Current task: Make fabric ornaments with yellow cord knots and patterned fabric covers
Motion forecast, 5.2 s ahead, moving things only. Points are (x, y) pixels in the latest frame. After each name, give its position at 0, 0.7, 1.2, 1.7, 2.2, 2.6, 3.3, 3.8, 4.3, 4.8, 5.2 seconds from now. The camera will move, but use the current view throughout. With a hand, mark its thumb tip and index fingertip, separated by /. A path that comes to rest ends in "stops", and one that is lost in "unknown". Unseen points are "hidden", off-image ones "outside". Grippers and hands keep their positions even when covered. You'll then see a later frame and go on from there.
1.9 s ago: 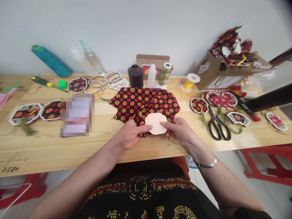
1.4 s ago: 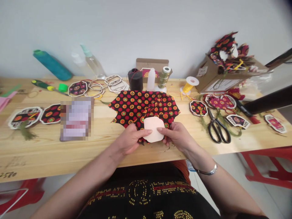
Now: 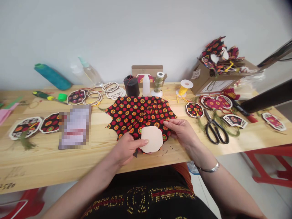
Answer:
cream octagonal template: (151, 139) (147, 129) (149, 127) (148, 123) (147, 118) (147, 118) (147, 119) (147, 119) (147, 120) (147, 121) (144, 122)
black fabric with red and yellow dots: (141, 116) (143, 110) (144, 110) (143, 110) (140, 110) (140, 110) (140, 110) (140, 110) (141, 110) (141, 110) (139, 111)
large black scissors: (214, 128) (214, 126) (222, 129) (230, 151) (178, 151) (164, 149) (166, 149) (168, 149) (169, 150) (169, 151) (168, 152)
left hand: (152, 141)/(151, 139) (148, 131)/(147, 128) (148, 129)/(147, 127) (148, 125)/(148, 119) (148, 121)/(146, 111) (148, 121)/(148, 114) (148, 122)/(147, 113) (148, 122)/(147, 115) (147, 122)/(147, 114) (147, 123)/(147, 115) (144, 125)/(143, 116)
right hand: (163, 121)/(165, 127) (216, 133)/(216, 128) (223, 135)/(224, 135) (245, 162)/(201, 152) (182, 138)/(158, 150) (164, 139)/(148, 149) (164, 139)/(151, 153) (164, 140)/(154, 155) (165, 139)/(157, 159) (164, 141)/(155, 157) (173, 138)/(156, 157)

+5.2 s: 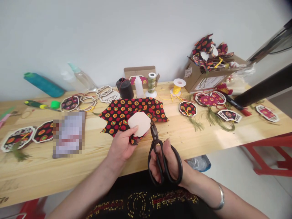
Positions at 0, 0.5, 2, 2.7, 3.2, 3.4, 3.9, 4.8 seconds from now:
cream octagonal template: (139, 124) (137, 125) (139, 128) (140, 129) (140, 129) (139, 130) (139, 131) (142, 135)
left hand: (139, 127)/(138, 118) (137, 128)/(136, 119) (140, 129)/(138, 126) (140, 131)/(140, 127) (140, 131)/(138, 123) (139, 131)/(137, 121) (139, 133)/(136, 122) (142, 136)/(141, 132)
right hand: (167, 138)/(152, 159) (168, 136)/(154, 161) (164, 139)/(152, 159) (162, 137)/(154, 157) (162, 141)/(161, 159) (163, 142)/(166, 159) (170, 144)/(161, 162) (166, 143)/(161, 159)

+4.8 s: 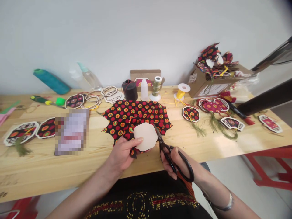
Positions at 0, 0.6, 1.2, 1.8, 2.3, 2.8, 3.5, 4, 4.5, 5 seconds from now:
cream octagonal template: (146, 137) (146, 138) (146, 141) (146, 144) (146, 146) (146, 146) (147, 150) (148, 151) (149, 153) (149, 154)
large black scissors: (170, 155) (169, 155) (173, 155) (177, 153) (178, 154) (177, 154) (176, 154) (178, 153) (181, 152) (179, 150)
left hand: (146, 138)/(145, 134) (146, 140)/(145, 137) (146, 142)/(145, 140) (145, 146)/(144, 146) (144, 148)/(142, 148) (143, 147)/(138, 150) (145, 150)/(145, 147) (145, 151)/(146, 148) (144, 153)/(144, 149) (147, 154)/(144, 153)
right hand: (171, 147)/(164, 163) (170, 148)/(167, 163) (174, 145)/(170, 165) (177, 146)/(182, 167) (177, 152)/(182, 167) (176, 151)/(182, 165) (178, 151)/(178, 166) (174, 154)/(182, 163) (179, 155)/(183, 159) (176, 158)/(185, 159)

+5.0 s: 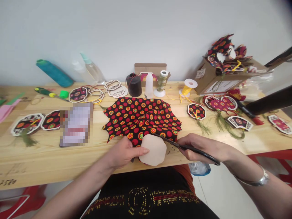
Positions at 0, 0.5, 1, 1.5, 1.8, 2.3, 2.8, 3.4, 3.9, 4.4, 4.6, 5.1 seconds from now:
cream octagonal template: (153, 150) (152, 150) (152, 152) (153, 154) (153, 156) (153, 156) (154, 157) (140, 138) (147, 140) (150, 149) (151, 150) (153, 157)
large black scissors: (186, 148) (184, 147) (184, 147) (185, 148) (185, 149) (186, 150) (189, 153) (200, 134) (191, 127) stops
left hand: (151, 150)/(148, 149) (149, 150)/(151, 141) (150, 151)/(152, 137) (151, 155)/(154, 144) (150, 157)/(153, 148) (150, 158)/(154, 149) (150, 158)/(154, 151) (138, 139)/(138, 134) (145, 141)/(145, 135) (149, 150)/(154, 137) (148, 149)/(151, 139) (150, 156)/(155, 149)
right hand: (181, 155)/(190, 157) (178, 156)/(192, 154) (180, 154)/(190, 154) (180, 160)/(191, 154) (177, 160)/(191, 156) (178, 159)/(191, 159) (183, 167)/(196, 154) (193, 134)/(201, 139) (170, 141)/(170, 145) (155, 147)/(158, 149) (154, 149)/(155, 147) (153, 150)/(156, 155)

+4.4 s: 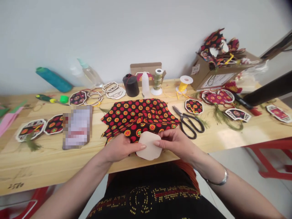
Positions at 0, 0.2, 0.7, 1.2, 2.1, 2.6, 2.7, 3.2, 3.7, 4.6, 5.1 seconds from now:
cream octagonal template: (149, 145) (150, 146) (152, 153) (151, 149) (152, 139) (147, 143) (146, 143) (146, 144) (148, 152) (140, 146) (136, 143)
black fabric with red and yellow dots: (139, 119) (141, 118) (141, 121) (142, 119) (139, 118) (140, 118) (140, 119) (141, 119) (139, 123) (152, 117) (153, 116)
left hand: (148, 147)/(152, 134) (147, 145)/(150, 136) (149, 152)/(154, 145) (149, 145)/(154, 137) (142, 158)/(143, 140) (148, 146)/(147, 132) (148, 146)/(148, 133) (149, 145)/(147, 137) (149, 154)/(148, 145) (142, 148)/(141, 133) (137, 145)/(134, 133)
right hand: (153, 143)/(157, 145) (152, 144)/(154, 143) (152, 145)/(155, 150) (154, 140)/(153, 146) (157, 131)/(154, 131) (152, 134)/(148, 134) (152, 135)/(148, 135) (151, 136)/(148, 139) (151, 120)/(137, 120) (148, 115)/(140, 109) (151, 120)/(143, 114)

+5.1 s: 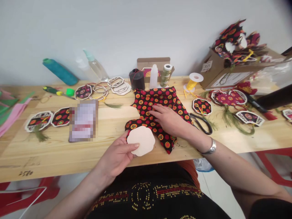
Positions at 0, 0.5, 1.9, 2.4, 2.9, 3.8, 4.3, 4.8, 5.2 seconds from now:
cream octagonal template: (141, 141) (142, 141) (141, 138) (139, 134) (138, 128) (143, 133) (145, 136) stops
large black scissors: (198, 122) (198, 122) (195, 123) (208, 123) (192, 125) (190, 129) stops
left hand: (142, 143)/(139, 131) (144, 145)/(142, 129) (143, 141)/(142, 127) (138, 138)/(137, 121) (137, 132)/(134, 118) (142, 137)/(139, 119) (145, 139)/(145, 124) (146, 140)/(148, 125) (148, 139)/(149, 122)
right hand: (157, 118)/(148, 111) (153, 137)/(150, 140) (200, 130)/(198, 120) (204, 130)/(206, 125) (191, 131)/(195, 125) unknown

